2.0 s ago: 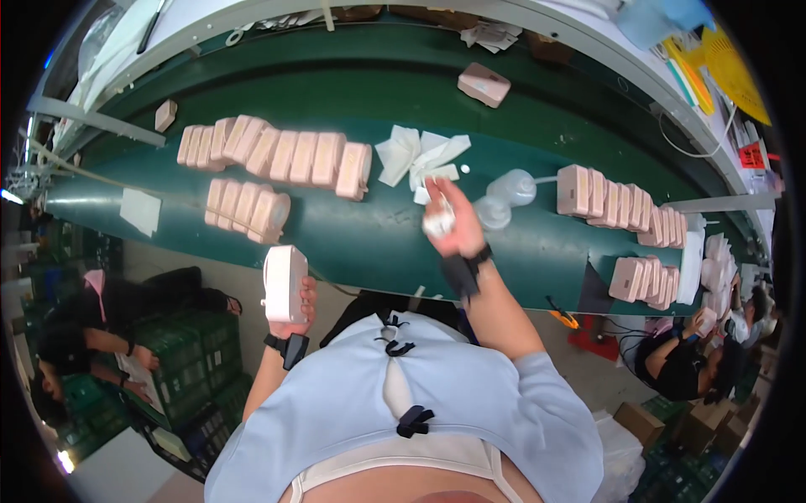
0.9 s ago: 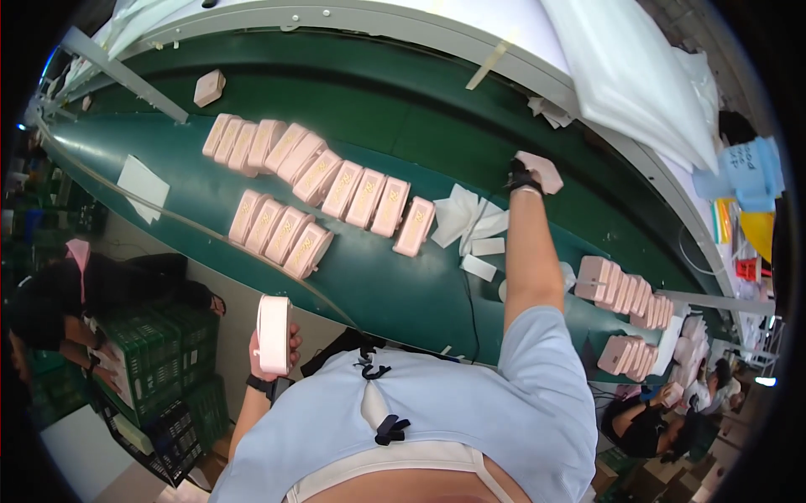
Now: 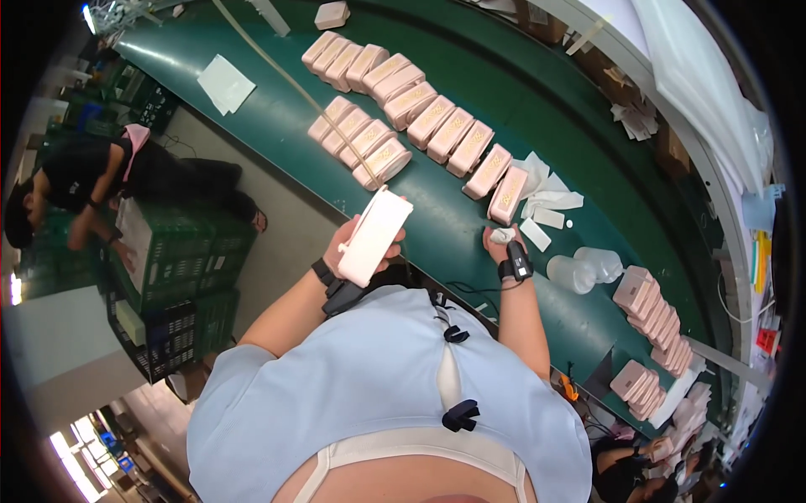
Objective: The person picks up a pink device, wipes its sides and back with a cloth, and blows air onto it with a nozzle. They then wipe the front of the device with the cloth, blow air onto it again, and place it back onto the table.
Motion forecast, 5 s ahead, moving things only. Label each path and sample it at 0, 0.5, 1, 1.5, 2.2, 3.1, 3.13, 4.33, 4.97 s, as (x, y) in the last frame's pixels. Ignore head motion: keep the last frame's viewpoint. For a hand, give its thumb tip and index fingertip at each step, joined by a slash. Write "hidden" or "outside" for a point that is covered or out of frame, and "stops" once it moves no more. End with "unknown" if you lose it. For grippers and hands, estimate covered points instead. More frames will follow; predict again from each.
pink device: (374, 236) (435, 281) (470, 318) (416, 275) (449, 352) (468, 310) (470, 309) (577, 335) (575, 354)
white wiping cloth: (501, 235) (452, 259) (449, 372) (403, 385) (477, 272) (496, 343) (512, 348) (553, 373) (556, 381)
left hand: (360, 210)/(401, 204) (408, 244)/(442, 248) (431, 288)/(468, 293) (413, 260)/(437, 262) (421, 282)/(474, 296) (425, 247)/(496, 253) (428, 250)/(499, 256) (510, 296)/(514, 283) (580, 335)/(577, 319)
right hand: (509, 222)/(496, 217) (471, 279)/(458, 264) (473, 381)/(458, 387) (444, 367)/(425, 371) (494, 284)/(485, 271) (507, 359)/(497, 354) (523, 361)/(517, 354) (591, 347)/(576, 324) (582, 359)/(566, 342)

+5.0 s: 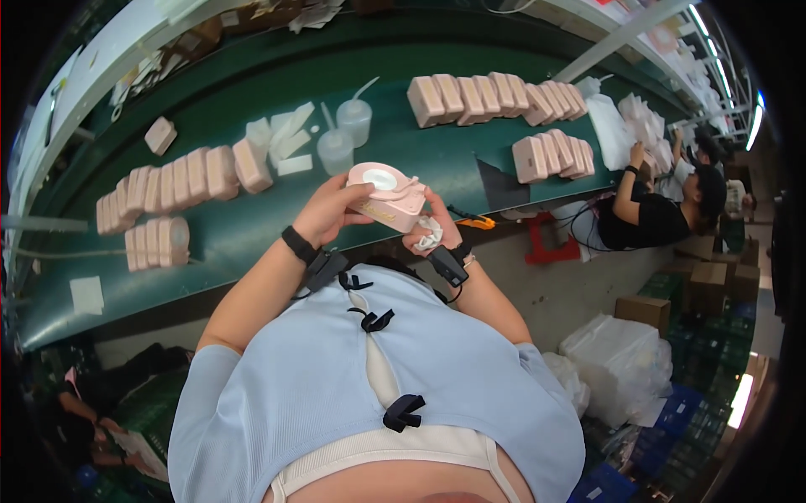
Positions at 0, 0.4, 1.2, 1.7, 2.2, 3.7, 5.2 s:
pink device: (385, 197) (460, 160) (514, 157) stops
pink device: (160, 136) (160, 136) (160, 136) (197, 115) (203, 161) (274, 349) (247, 305)
white wiping cloth: (428, 233) (467, 206) (467, 213) (473, 239) (477, 261) hidden hidden
orange air blow gun: (476, 221) (476, 221) (476, 221) (476, 221) (476, 221) (290, 284) (460, 219)
left hand: (368, 181)/(371, 174) (419, 163)/(412, 162) (197, 135)/(183, 144) (211, 110)/(198, 114) (166, 172)/(214, 136) (271, 346)/(269, 320) (233, 303)/(256, 285)
right hand: (425, 193)/(394, 199) (474, 177)/(450, 172) (470, 188)/(454, 185) (453, 296)/(457, 294) (487, 236)/(480, 237) (310, 287)/(308, 269) (445, 210)/(455, 212)

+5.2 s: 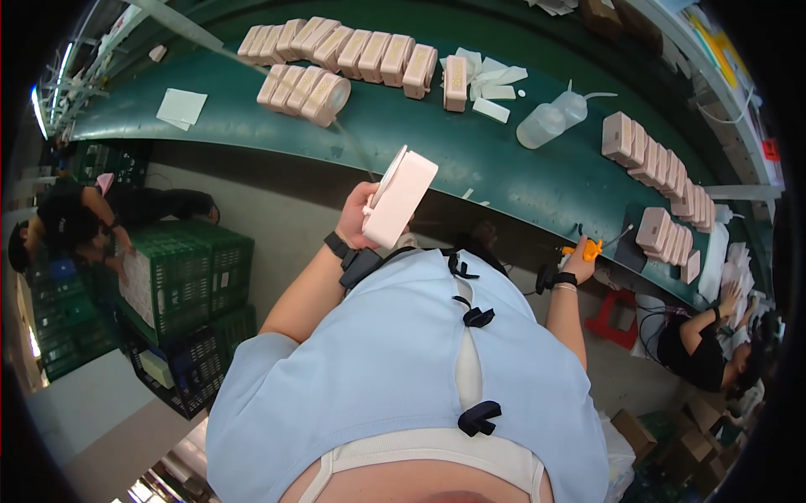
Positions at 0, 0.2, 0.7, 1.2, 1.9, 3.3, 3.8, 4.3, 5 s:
pink device: (401, 197) (413, 194) (425, 187) (426, 181) (432, 189) (423, 189) (381, 165) (369, 172) (359, 185)
white wiping cloth: hidden hidden (542, 163) (508, 149) (456, 133) (475, 128) (404, 236) (388, 183) (379, 219)
left hand: (376, 187)/(411, 186) (388, 181)/(426, 181) (393, 171)/(428, 173) (395, 170)/(430, 171) (402, 179)/(439, 184) (371, 153)/(446, 158) (328, 143)/(415, 126) (317, 155)/(396, 125) (305, 168)/(384, 133)
right hand: (582, 235)/(586, 242) (580, 241)/(575, 243) (545, 173)/(551, 162) (453, 198)/(423, 191) (467, 146)/(452, 135) (479, 135)/(474, 113) (429, 237)/(407, 227) (431, 201)/(402, 191) (427, 224)/(399, 218)

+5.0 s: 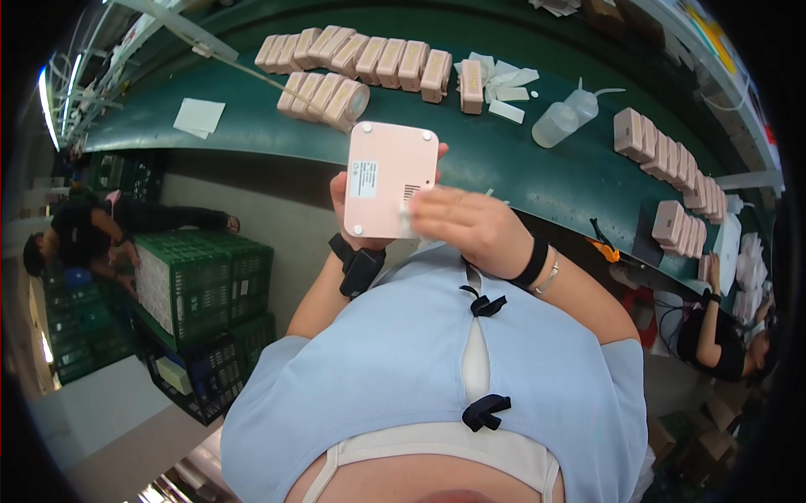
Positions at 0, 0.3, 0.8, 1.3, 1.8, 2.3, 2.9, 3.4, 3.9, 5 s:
pink device: (471, 86) (471, 86) (471, 86) (471, 86) (471, 86) (471, 86) (471, 86) (471, 86) (475, 78) (483, 149)
pink device: (390, 180) (391, 186) (396, 201) (424, 206) (495, 180) (654, 203) (643, 209) (655, 210) (661, 203) (661, 203)
white wiping cloth: (408, 215) (491, 176) (422, 195) (423, 213) (547, 236) (602, 232) (625, 223) (635, 221) (615, 194) (506, 115)
left hand: (333, 168)/(407, 135) (330, 173)/(417, 141) (343, 184)/(415, 157) (382, 178)/(443, 171) (434, 140)/(474, 146) (574, 149)/(592, 183) (528, 134)/(544, 144) (462, 139)/(467, 147) (485, 100)/(460, 82) (492, 170)/(475, 118)
right hand: (454, 219)/(428, 213) (505, 199)/(493, 180) (455, 217)/(435, 211) (448, 231)/(423, 222) (547, 227)/(543, 209) (589, 220)/(606, 202) (650, 231)/(645, 224) (648, 219)/(641, 211) (619, 199)/(612, 189) (545, 142)/(527, 123)

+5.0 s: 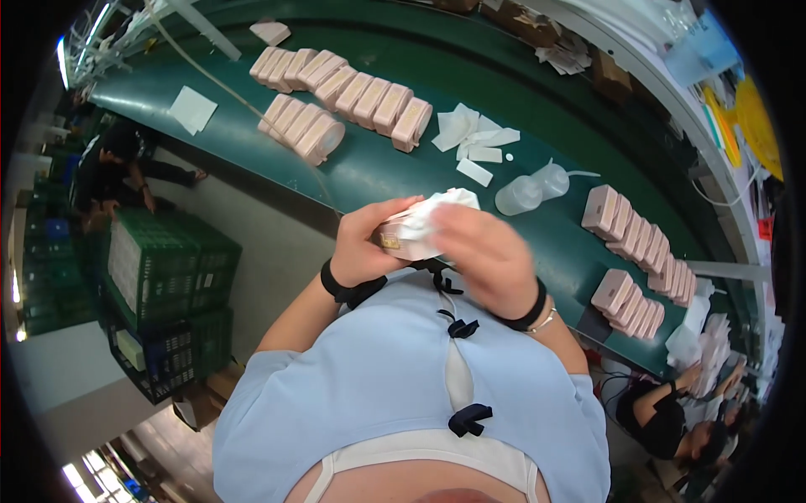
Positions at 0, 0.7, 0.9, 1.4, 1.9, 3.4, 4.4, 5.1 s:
pink device: (413, 234) (405, 206) (401, 189) (415, 195) (421, 187) (433, 210) (471, 236) (393, 222)
white wiping cloth: (435, 211) (480, 155) (423, 175) (461, 152) (466, 143) (486, 213) (502, 333) (537, 319)
orange air blow gun: (548, 320) (548, 320) (548, 320) (548, 320) (548, 320) (548, 320) (548, 320) (567, 289)
left hand: (422, 251)/(414, 199) (378, 196)/(413, 181) (373, 183)/(411, 174) (401, 192)/(405, 166) (385, 174)/(407, 154) (409, 175)/(447, 196) (461, 244)/(476, 207) (385, 224)/(380, 202)
right hand: (471, 241)/(450, 226) (496, 175)/(486, 149) (449, 210)/(429, 186) (473, 188)/(468, 162) (460, 191)/(459, 156) (472, 212)/(474, 174) (513, 320)/(515, 317) (544, 296)/(548, 287)

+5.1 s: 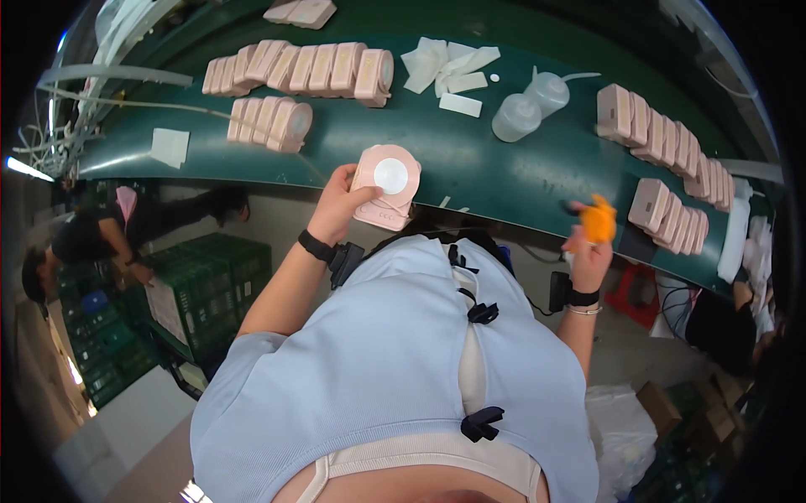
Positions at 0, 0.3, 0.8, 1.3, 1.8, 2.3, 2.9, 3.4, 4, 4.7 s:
pink device: (385, 186) (355, 202) (329, 209) (389, 183) (502, 177) (599, 168) (629, 203) (633, 214) (637, 199) (637, 199)
pink device: (312, 13) (312, 13) (312, 13) (312, 13) (312, 13) (312, 13) (312, 13) (312, 13) outside (439, 4)
white wiping cloth: (569, 258) hidden hidden hidden (549, 274) (566, 250) (586, 218) (598, 224) hidden hidden
orange air blow gun: (597, 220) (449, 208) (427, 220) (579, 248) (604, 256) (604, 256) (604, 256) (604, 256) hidden hidden
crumpled white tissue: hidden hidden (494, 25) (494, 25) (494, 25) (494, 25) (533, 50) (546, 113) (546, 96) (546, 96)
bunch of white tissue sheets: (447, 63) (447, 63) (447, 63) (447, 63) (447, 63) (447, 63) (447, 63) (447, 63) (572, 66) (574, 81)
left hand: (377, 192)/(368, 168) (359, 206)/(345, 188) (325, 213)/(320, 198) (366, 191)/(384, 167) (469, 181)/(472, 150) (540, 157)/(538, 138) (552, 64)/(557, 50) (529, 86)/(543, 90) (442, 35)/(457, 1) (435, 61)/(408, 29)
right hand: (572, 231)/(576, 219) (466, 228)/(481, 209) (447, 233)/(458, 216) (561, 242)/(570, 241) (545, 252)/(544, 248) (546, 214)/(576, 181) (609, 215)/(619, 221) (611, 220)/(615, 224) (568, 95)/(564, 82) (572, 110)/(575, 104)

